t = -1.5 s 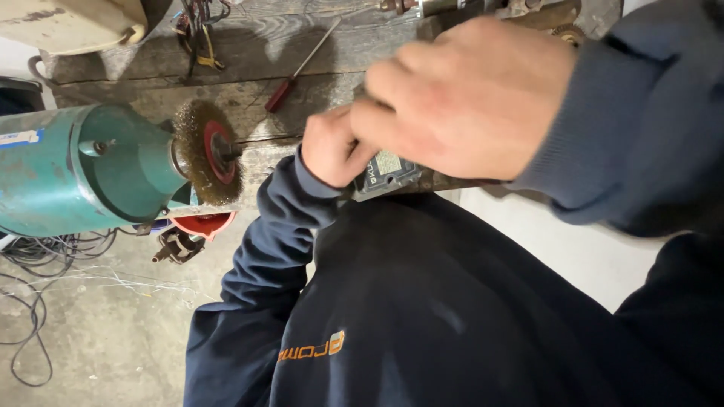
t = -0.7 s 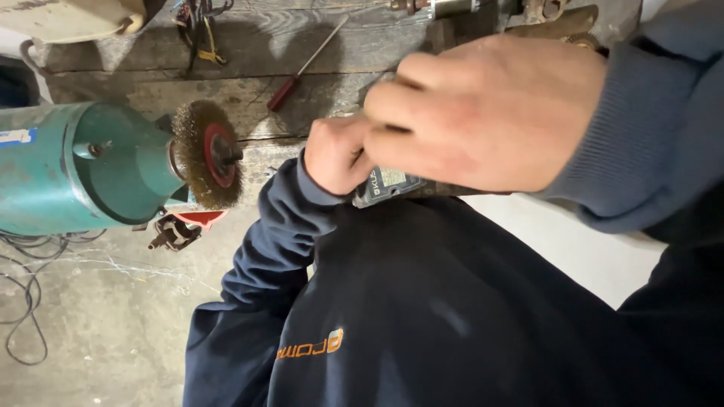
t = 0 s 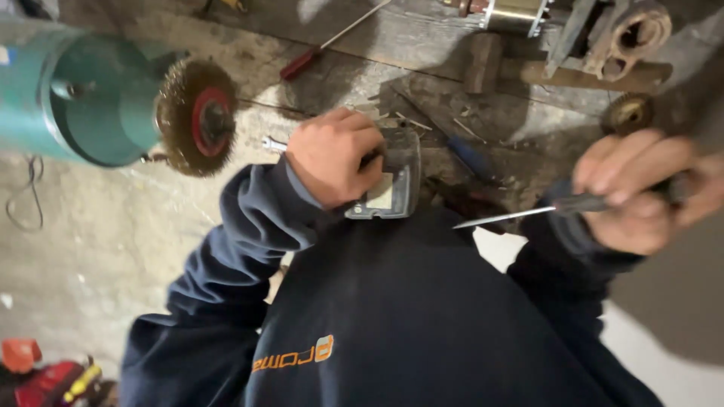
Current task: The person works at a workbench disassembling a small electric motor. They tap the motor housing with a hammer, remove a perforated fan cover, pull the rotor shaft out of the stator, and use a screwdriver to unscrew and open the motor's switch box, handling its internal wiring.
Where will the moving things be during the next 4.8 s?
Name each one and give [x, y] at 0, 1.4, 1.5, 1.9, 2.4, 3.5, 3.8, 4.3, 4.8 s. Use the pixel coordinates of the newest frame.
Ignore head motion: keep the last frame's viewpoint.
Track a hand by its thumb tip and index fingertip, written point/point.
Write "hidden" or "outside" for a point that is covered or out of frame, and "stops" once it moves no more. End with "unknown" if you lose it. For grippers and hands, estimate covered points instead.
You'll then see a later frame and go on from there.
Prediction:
black plastic switch box cover with wiring and plug: [385, 181] [390, 201] [384, 208] [351, 225] [368, 146] [460, 100] [453, 102] [452, 104] [475, 51]
black and orange screwdriver: [571, 205] [435, 205] [427, 209] [402, 230] [419, 218] [465, 191] [474, 193] [476, 191] [465, 159]
white cylindrical capacitor: hidden hidden hidden hidden [339, 177] [351, 144] [350, 132] [365, 106] outside
left hand: [376, 161]/[371, 151] [392, 235]/[367, 167] [386, 244]/[362, 176] [345, 268]/[316, 184] [322, 207]/[286, 124] [372, 172]/[357, 115] [362, 147]/[360, 103] [353, 138]/[353, 86] [382, 64]/[388, 33]
right hand: [628, 214]/[618, 204] [405, 232]/[405, 164] [399, 237]/[397, 169] [369, 263]/[372, 183] [423, 159]/[389, 124] [520, 135]/[472, 108] [527, 107]/[463, 116] [530, 103]/[452, 110] [521, 70]/[438, 82]

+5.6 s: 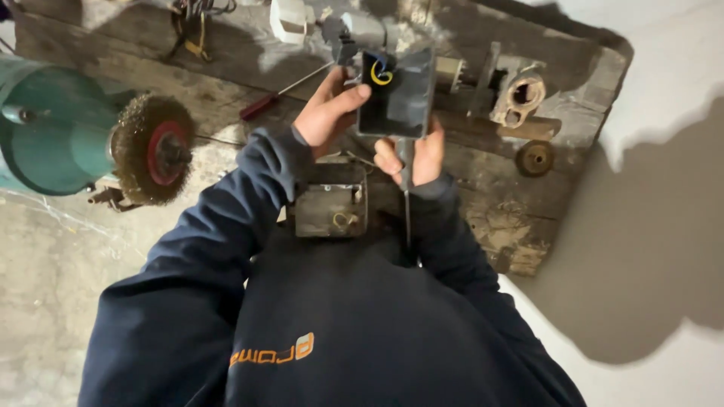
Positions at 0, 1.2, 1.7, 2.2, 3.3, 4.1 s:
black plastic switch box cover with wiring and plug: [396, 93] [234, 150] [177, 196] [159, 233] [213, 203] [250, 240]
black and orange screwdriver: [406, 175] hidden hidden hidden [296, 109] [296, 109]
white cylindrical capacitor: [364, 32] [142, 100] [107, 160] [118, 189] [244, 222] [346, 288]
left hand: [364, 87]/[369, 67] [197, 178]/[159, 111] [143, 221]/[115, 166] [124, 252]/[112, 195] [223, 227]/[229, 188] [207, 272]/[211, 235]
right hand: [436, 110]/[392, 121] [341, 93]/[350, 88] unknown

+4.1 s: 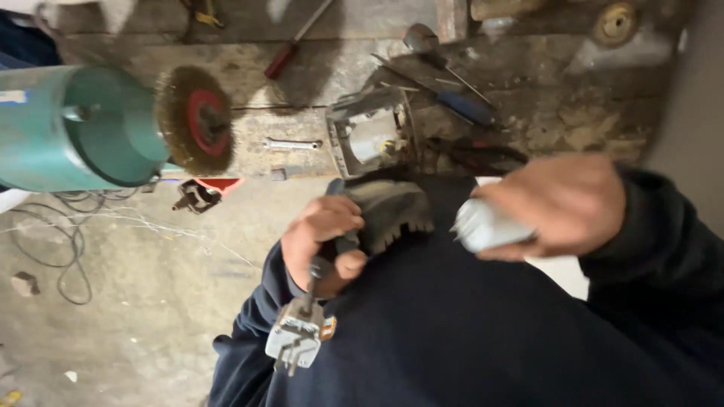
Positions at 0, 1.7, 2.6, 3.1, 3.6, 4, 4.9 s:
black plastic switch box cover with wiring and plug: [385, 213] [251, 205] [360, 176] [325, 172] [320, 152] [332, 150] [333, 182]
left hand: [361, 259]/[345, 220] [162, 229]/[210, 201] [300, 157]/[318, 95] [334, 160]/[319, 125] [286, 132]/[288, 112] [296, 139]/[293, 119] [300, 168]/[300, 136]

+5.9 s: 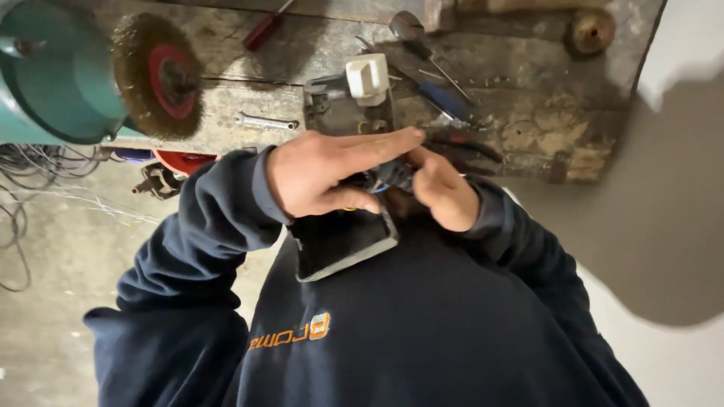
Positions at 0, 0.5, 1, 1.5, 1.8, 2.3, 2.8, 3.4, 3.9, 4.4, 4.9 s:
black plastic switch box cover with wiring and plug: [342, 232] [339, 231] [346, 225] [355, 230] [347, 236] [341, 240] [334, 243] [334, 241] [331, 241] [334, 251] [365, 291]
black and orange screwdriver: [423, 51] [423, 48] [546, 96] [543, 222] [541, 227] [530, 234] [534, 239] [533, 239] [519, 243] [519, 228] [500, 212]
left hand: [371, 220]/[414, 143] [370, 209]/[403, 158] [390, 197]/[401, 159] [394, 201]/[409, 163] [389, 208]/[407, 178] [394, 208]/[398, 193] [389, 210]/[399, 200] [386, 213]/[397, 199] [387, 213]/[396, 202] [385, 217]/[393, 202] [401, 253]/[417, 230]
right hand: [419, 174]/[380, 143] [420, 72]/[433, 43] [520, 107]/[548, 93] [550, 257]/[574, 229] [557, 254]/[572, 230] [569, 282]/[557, 251] [543, 265]/[529, 241] [541, 277]/[520, 227] [513, 277]/[498, 237] [520, 265]/[503, 223] [535, 230]/[486, 207]

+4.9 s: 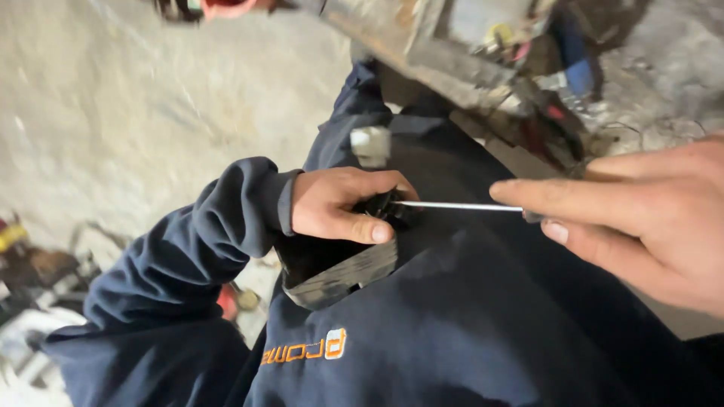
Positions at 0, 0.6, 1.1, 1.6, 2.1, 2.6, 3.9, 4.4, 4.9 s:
black plastic switch box cover with wiring and plug: [337, 262] [338, 271] [334, 263] [332, 257] [336, 253] [358, 215] [428, 125] [423, 127] [419, 132]
black and orange screwdriver: [518, 209] [463, 229] [462, 224] [449, 214] [531, 198] [436, 112] [462, 127] [511, 160] [473, 171]
left hand: [386, 233]/[415, 202] [389, 220]/[397, 225] [383, 208]/[396, 213] [379, 204]/[393, 211] [369, 217]/[397, 185] [372, 175]/[370, 81] [421, 145]/[398, 67] [408, 138]/[376, 90] [401, 147]/[388, 104]
right hand: [551, 237]/[504, 193] [542, 272]/[478, 228] [552, 268]/[479, 229] [541, 249]/[461, 220] [572, 232]/[517, 191] [398, 153]/[397, 97] [457, 148]/[458, 102] [511, 189]/[501, 138] [502, 191]/[489, 165]

